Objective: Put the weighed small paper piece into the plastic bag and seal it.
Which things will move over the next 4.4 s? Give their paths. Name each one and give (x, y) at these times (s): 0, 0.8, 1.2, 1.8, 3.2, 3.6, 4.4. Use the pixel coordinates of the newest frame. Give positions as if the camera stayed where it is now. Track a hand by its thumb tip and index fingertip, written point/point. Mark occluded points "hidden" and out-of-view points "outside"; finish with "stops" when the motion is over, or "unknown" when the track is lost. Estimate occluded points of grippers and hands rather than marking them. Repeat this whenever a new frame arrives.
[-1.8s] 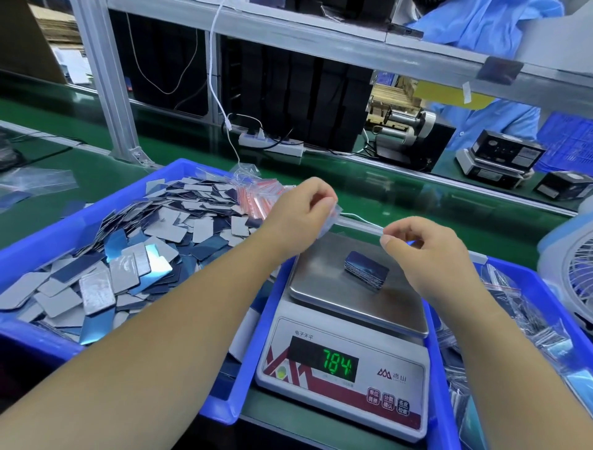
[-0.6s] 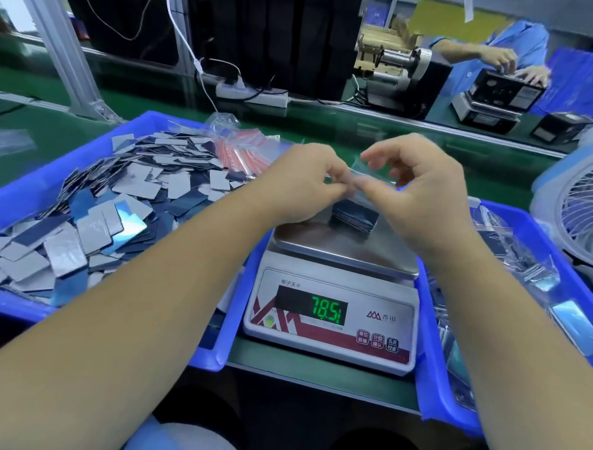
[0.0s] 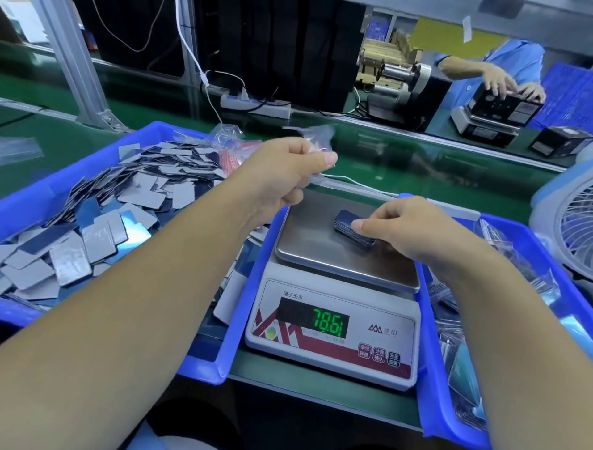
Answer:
stack of small blue pieces: (356, 228) (351, 234) (353, 219) (368, 184) (360, 178) (372, 173) (367, 178)
small clear zip bag: (317, 141) (324, 148) (302, 134) (313, 153) (313, 149) (323, 151) (325, 152)
left hand: (333, 160)/(317, 165) (332, 183)/(340, 178) (338, 153)/(314, 180) (334, 160)/(315, 170) (339, 151)/(329, 177) (347, 150)/(341, 178) (351, 180)/(351, 176)
right hand: (347, 220)/(361, 227) (341, 241)/(352, 234) (344, 232)/(356, 211) (357, 195)/(356, 187) (351, 194)/(344, 171) (360, 185)/(358, 166) (356, 191)/(368, 171)

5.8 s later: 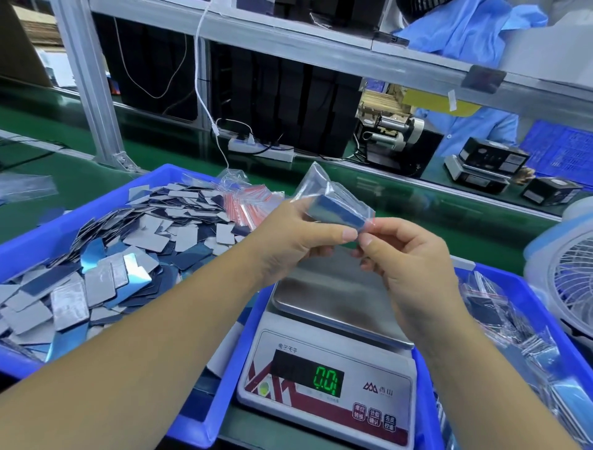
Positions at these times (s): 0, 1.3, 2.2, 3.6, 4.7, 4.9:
stack of small blue pieces: (335, 213) (342, 263) (344, 266) (357, 271) (352, 282) (352, 282)
small clear zip bag: (332, 201) (342, 254) (344, 259) (357, 264) (351, 280) (351, 280)
left hand: (357, 237)/(364, 217) (339, 246)/(348, 238) (342, 238)/(338, 237) (345, 244)/(343, 243) (322, 210)/(321, 234) (323, 215)/(321, 235)
right hand: (356, 239)/(356, 229) (366, 240)/(370, 231) (365, 243)/(382, 228) (369, 246)/(401, 234) (372, 254)/(367, 256) (370, 255)/(366, 260)

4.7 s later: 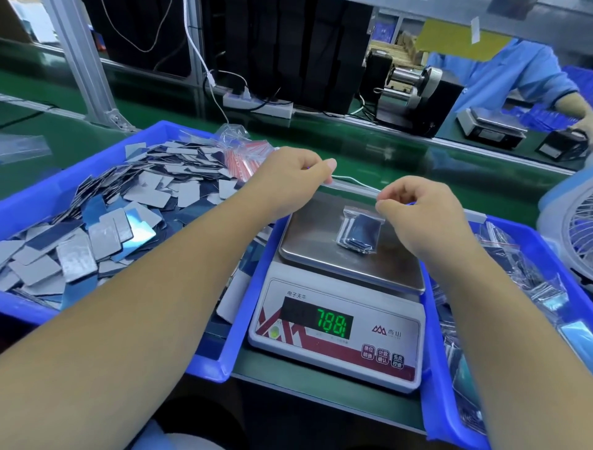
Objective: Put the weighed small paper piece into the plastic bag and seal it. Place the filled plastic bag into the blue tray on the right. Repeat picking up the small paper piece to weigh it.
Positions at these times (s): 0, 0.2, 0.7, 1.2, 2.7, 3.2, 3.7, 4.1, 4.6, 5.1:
stack of small blue pieces: (361, 232) (361, 232) (356, 224) (414, 212) hidden hidden hidden hidden hidden hidden
small clear zip bag: (360, 230) (360, 230) (355, 222) (413, 211) hidden hidden hidden hidden hidden hidden
bunch of blue and grey pieces: hidden hidden hidden hidden hidden hidden (168, 193) (164, 194) (159, 174) (94, 136)
left hand: (329, 158)/(328, 184) (330, 163)/(328, 185) (342, 176)/(341, 190) (339, 178)/(339, 193) (175, 99)/(189, 133) (181, 98)/(195, 133) (184, 97)/(196, 134) (189, 100)/(203, 137) (189, 98)/(206, 135) (181, 95)/(194, 131)
right hand: (382, 203)/(376, 205) (380, 204)/(375, 209) (324, 225)/(354, 205) (413, 215)/(414, 206) (206, 250)/(202, 197) (219, 237)/(226, 212) (236, 218)/(234, 192) (236, 216)/(239, 197) (256, 194)/(247, 184) (223, 170)/(219, 159)

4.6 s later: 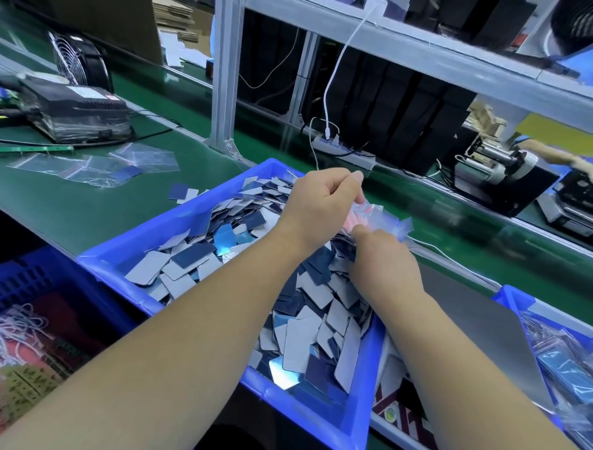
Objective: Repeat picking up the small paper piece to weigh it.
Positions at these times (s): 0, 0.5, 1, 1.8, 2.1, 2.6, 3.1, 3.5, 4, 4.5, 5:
bunch of blue and grey pieces: (347, 249) (372, 240) (539, 298) (559, 353) (568, 384) stops
few grey-white pieces: hidden hidden hidden hidden hidden hidden hidden hidden (469, 328) (465, 320) (404, 247)
left hand: (355, 172)/(354, 203) (343, 165)/(343, 196) (414, 227)/(413, 244) (454, 297)/(460, 277) (457, 291)/(450, 289) (428, 258)/(441, 270) (432, 263)/(437, 274) (488, 389)/(496, 312) (461, 319)/(473, 307) (461, 326)/(476, 306) (399, 255)/(417, 241)
right hand: (367, 256)/(363, 246) (357, 234)/(359, 225) (451, 266)/(453, 248) (470, 316)/(471, 306) (476, 310)/(470, 289) (510, 301)/(505, 313) (512, 306)/(507, 315) (504, 310)/(508, 320) (497, 311)/(498, 323) stops

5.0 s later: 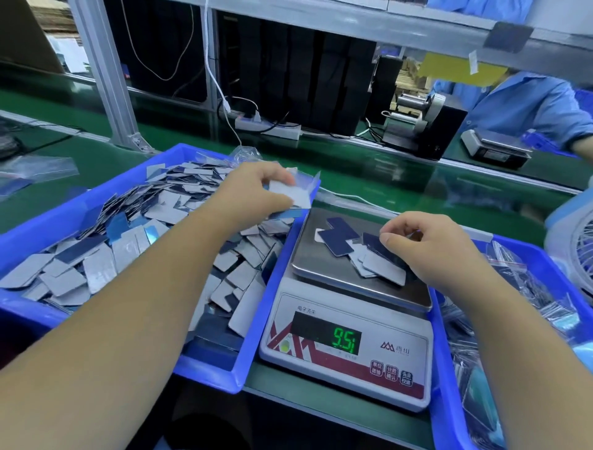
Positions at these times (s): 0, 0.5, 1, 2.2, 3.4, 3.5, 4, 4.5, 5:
bunch of blue and grey pieces: (361, 251) (361, 251) (366, 251) (363, 254) (381, 234) (376, 238) (377, 252) (381, 261) (383, 261)
left hand: (288, 203)/(299, 186) (285, 210)/(288, 216) (349, 240)/(347, 216) (335, 260)/(319, 231) (351, 223)/(357, 201) (359, 231)/(366, 212) (370, 260)/(373, 220) (375, 262)/(367, 237) (378, 264)/(370, 238)
right hand: (383, 233)/(382, 242) (387, 237)/(388, 244) (375, 260)/(385, 233) (366, 265)/(376, 249) (374, 260)/(378, 235) (365, 265)/(370, 239) (366, 269)/(361, 247) (380, 237)/(369, 240) (369, 240)/(362, 247)

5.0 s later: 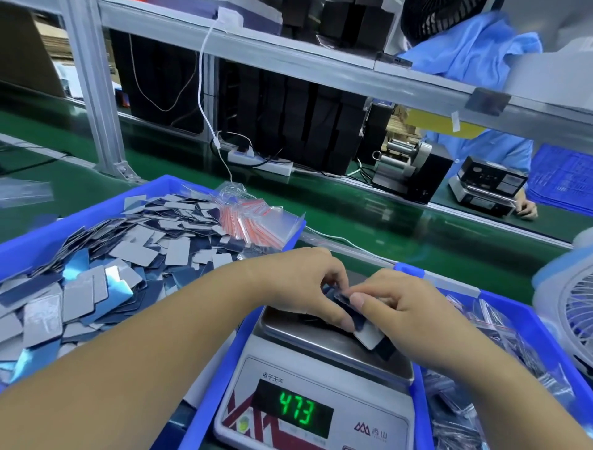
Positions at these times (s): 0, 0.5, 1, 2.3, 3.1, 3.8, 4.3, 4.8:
bunch of blue and grey pieces: (361, 321) (358, 315) (361, 316) (367, 291) (367, 300) (368, 285) (358, 287) (346, 306)
left hand: (356, 325)/(350, 292) (354, 335)/(334, 288) (353, 339)/(326, 289) (352, 289)/(365, 253) (358, 287)/(383, 254) (320, 281)/(351, 273) (321, 256)/(350, 249) (311, 246)/(330, 247)
right hand: (347, 298)/(339, 306) (348, 326)/(362, 315) (350, 331)/(360, 314) (354, 306)/(351, 265) (356, 316)/(336, 270) (370, 291)/(357, 265) (348, 295)/(360, 266) (348, 285)/(352, 277)

